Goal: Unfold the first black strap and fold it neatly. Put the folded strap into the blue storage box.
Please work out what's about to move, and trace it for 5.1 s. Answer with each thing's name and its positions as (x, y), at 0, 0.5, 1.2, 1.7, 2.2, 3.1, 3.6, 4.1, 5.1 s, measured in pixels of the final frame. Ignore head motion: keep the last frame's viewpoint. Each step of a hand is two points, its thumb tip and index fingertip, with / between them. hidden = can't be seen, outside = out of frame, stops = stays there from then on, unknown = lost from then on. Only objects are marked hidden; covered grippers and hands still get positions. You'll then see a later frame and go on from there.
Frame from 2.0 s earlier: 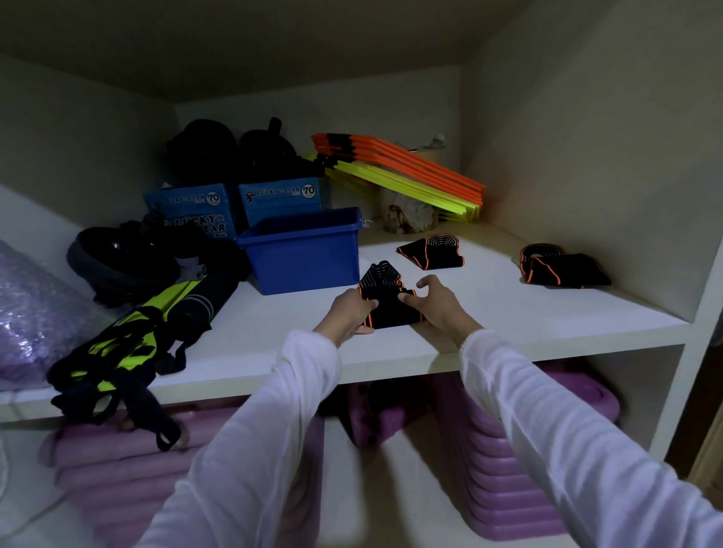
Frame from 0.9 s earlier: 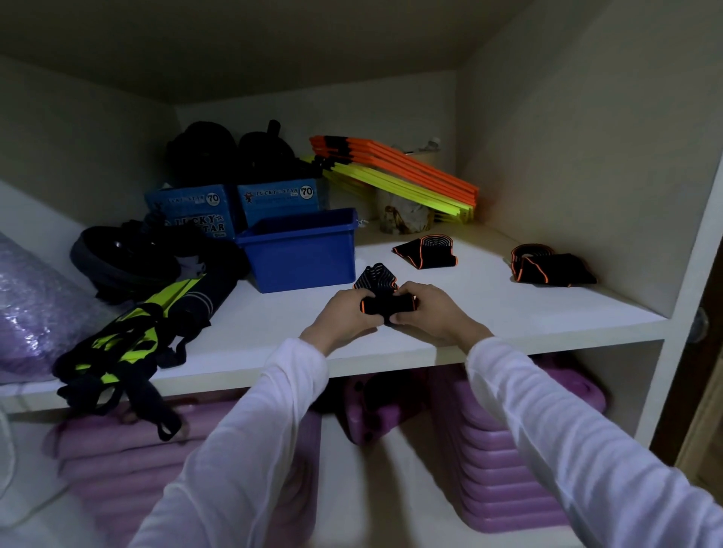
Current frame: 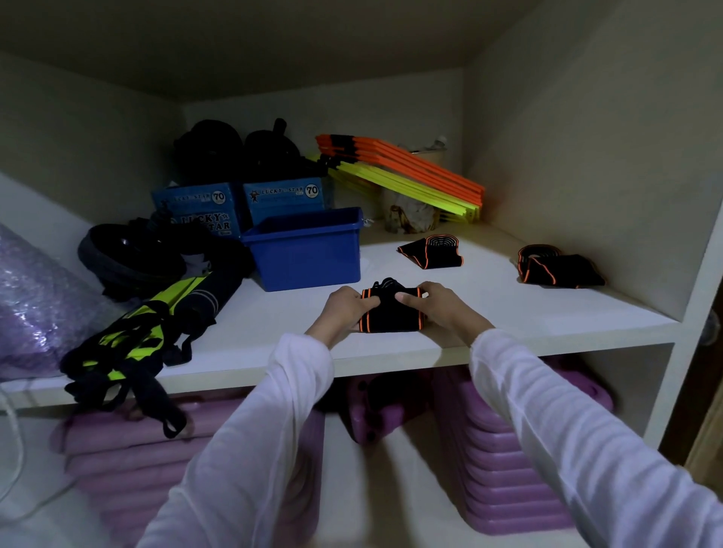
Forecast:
black strap with orange edges: (391, 308) (385, 308) (381, 299) (375, 284) (304, 187) hidden hidden hidden hidden
left hand: (374, 300)/(361, 309) (376, 300)/(366, 307) (382, 324)/(370, 303) (372, 296)/(369, 274) (299, 192)/(299, 196) (254, 228)/(248, 229) (260, 227)/(253, 228) (260, 228)/(252, 227) (414, 260)/(422, 256)
right hand: (395, 292)/(412, 300) (396, 297)/(391, 287) (383, 320)/(384, 289) (377, 272)/(376, 259) (310, 184)/(311, 184) (288, 244)/(293, 248) unknown

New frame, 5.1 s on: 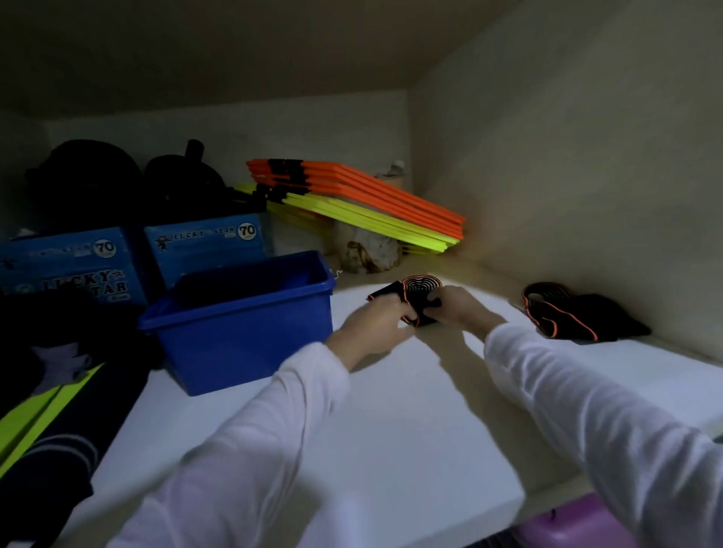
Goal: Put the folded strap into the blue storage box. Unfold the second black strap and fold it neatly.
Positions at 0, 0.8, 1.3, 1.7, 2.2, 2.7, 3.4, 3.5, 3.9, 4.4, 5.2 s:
black strap with orange edges: (415, 298) (422, 341) (438, 363) (450, 398) (482, 436) (444, 437) (333, 452) (331, 455) (325, 483) (351, 516) (351, 516)
black strap with orange edges: (581, 315) (581, 315) (581, 315) (581, 315) (581, 315) (581, 315) (581, 315) (581, 315) (581, 315) (581, 315) (572, 328)
left hand: (411, 324)/(416, 315) (394, 354)/(390, 339) (400, 379)/(403, 363) (386, 388)/(378, 405) (374, 421)/(368, 408) (294, 437)/(293, 425) (223, 424)/(227, 405) (222, 426)/(225, 407) (225, 424)/(228, 403) (275, 378)/(277, 359) (537, 404)/(533, 388)
right hand: (427, 309)/(431, 308) (425, 344)/(459, 355) (430, 374)/(448, 367) (421, 392)/(431, 372) (426, 346)/(431, 353) (453, 342)/(458, 333) (432, 351)/(444, 360) (427, 345)/(443, 359) (422, 341)/(440, 352) (501, 322)/(510, 327) (589, 349)/(597, 347)

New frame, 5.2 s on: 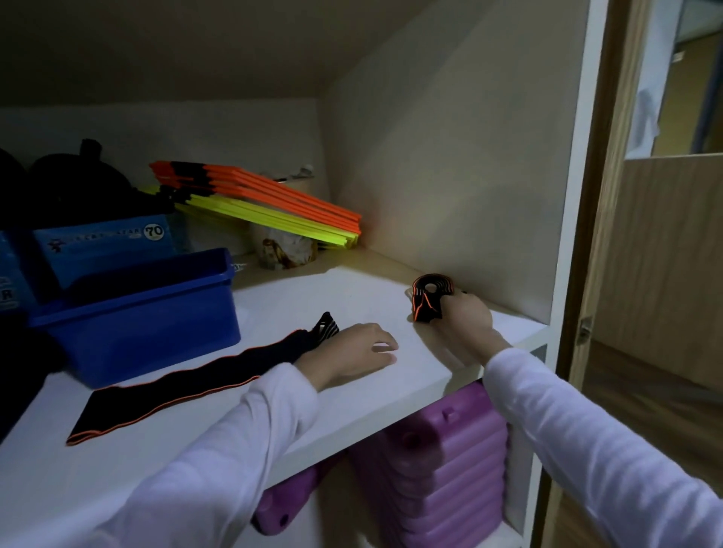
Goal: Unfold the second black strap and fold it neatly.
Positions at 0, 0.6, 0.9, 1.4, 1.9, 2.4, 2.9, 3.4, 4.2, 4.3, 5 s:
black strap with orange edges: (432, 298) (402, 348) (395, 356) (386, 341) (377, 339) (334, 300) (266, 306) (265, 398) (260, 416) (260, 414) (231, 352)
left hand: (393, 355)/(395, 345) (384, 367)/(385, 333) (389, 359)/(391, 332) (383, 304)/(378, 310) (379, 276)/(384, 265) (285, 240)/(289, 231) (158, 264)/(156, 269) (82, 445)/(67, 451) (71, 477)/(58, 488) (68, 475)/(55, 485) (78, 387)/(80, 384)
right hand: (437, 312)/(446, 311) (413, 365)/(412, 363) (397, 348)/(397, 346) (413, 317)/(415, 306) (389, 295)/(396, 287) (356, 335)/(356, 336) (358, 327)/(369, 333) (332, 347)/(347, 350) (340, 368)/(348, 368) (341, 367)/(350, 368) (320, 307)/(340, 300)

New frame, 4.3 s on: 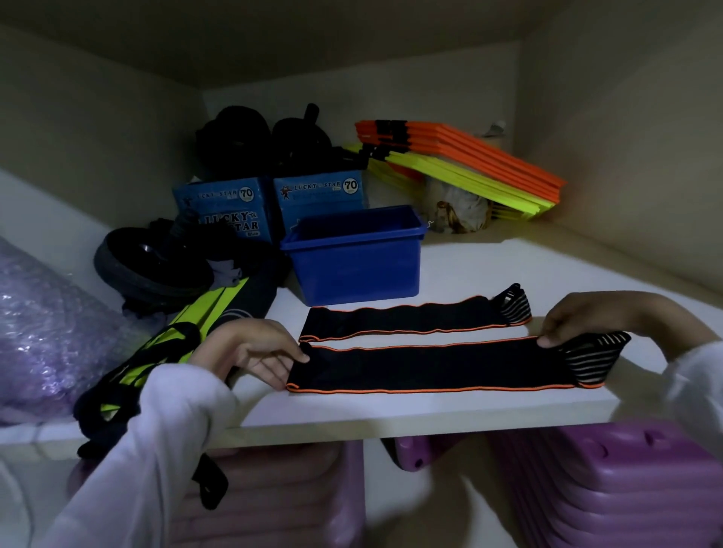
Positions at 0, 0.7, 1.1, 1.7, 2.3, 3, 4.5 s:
black strap with orange edges: (412, 319) (412, 319) (412, 319) (412, 319) (437, 322) (528, 303) (542, 300)
black strap with orange edges: (450, 366) (421, 302) (416, 311) (416, 315) (438, 313) (523, 305) (538, 300)
left hand: (303, 363)/(296, 367) (306, 302)/(308, 300) (306, 313)/(305, 313) (308, 317)/(302, 318) (364, 313)/(367, 312) (513, 324)/(497, 339) (529, 319)/(528, 320)
right hand: (536, 345)/(548, 349) (513, 278)/(542, 274) (502, 289)/(520, 280) (513, 278)/(522, 271) (452, 308)/(477, 327) (545, 293)/(555, 292) (555, 332)/(544, 322)

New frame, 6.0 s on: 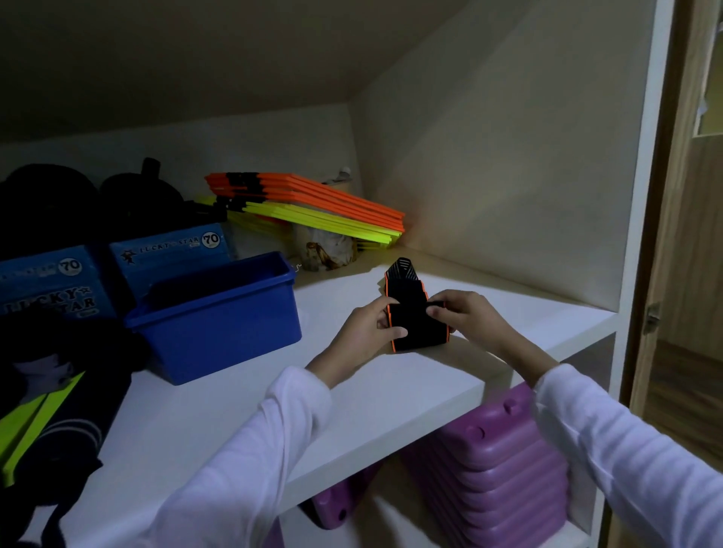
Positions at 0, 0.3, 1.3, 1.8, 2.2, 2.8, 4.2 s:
left hand: (403, 330)/(402, 310) (400, 320)/(401, 308) (403, 331)/(391, 334) (413, 328)/(416, 329) (408, 346)/(411, 326) (399, 323)/(399, 326) (399, 329)/(398, 316)
right hand: (430, 308)/(422, 307) (424, 311)/(418, 302) (426, 323)/(451, 327) (423, 321)/(418, 323) (422, 344)/(415, 322) (425, 321)/(452, 326) (418, 314)/(420, 306)

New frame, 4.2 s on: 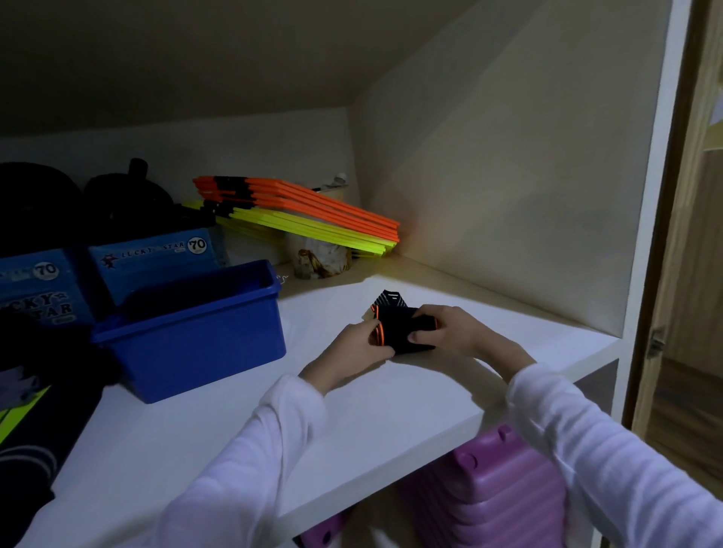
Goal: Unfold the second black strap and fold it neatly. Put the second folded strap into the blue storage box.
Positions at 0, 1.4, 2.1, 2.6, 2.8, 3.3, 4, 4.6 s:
black strap with orange edges: (400, 325) (394, 330) (384, 323) (354, 332) (327, 316) (228, 260) hidden hidden
black strap with orange edges: (400, 325) (394, 330) (384, 323) (354, 332) (327, 316) (228, 260) (221, 283) hidden
left hand: (388, 349)/(389, 334) (383, 323)/(375, 336) (379, 312)/(381, 315) (348, 323)/(354, 325) (321, 307)/(325, 306) (221, 254)/(228, 254) (114, 293)/(106, 299) (105, 309)/(98, 308)
right hand: (409, 333)/(412, 324) (396, 355)/(395, 321) (378, 300)/(384, 314) (342, 300)/(352, 319) (311, 277)/(319, 297) (230, 257)/(231, 258) (220, 286)/(230, 287) (238, 301)/(242, 305)

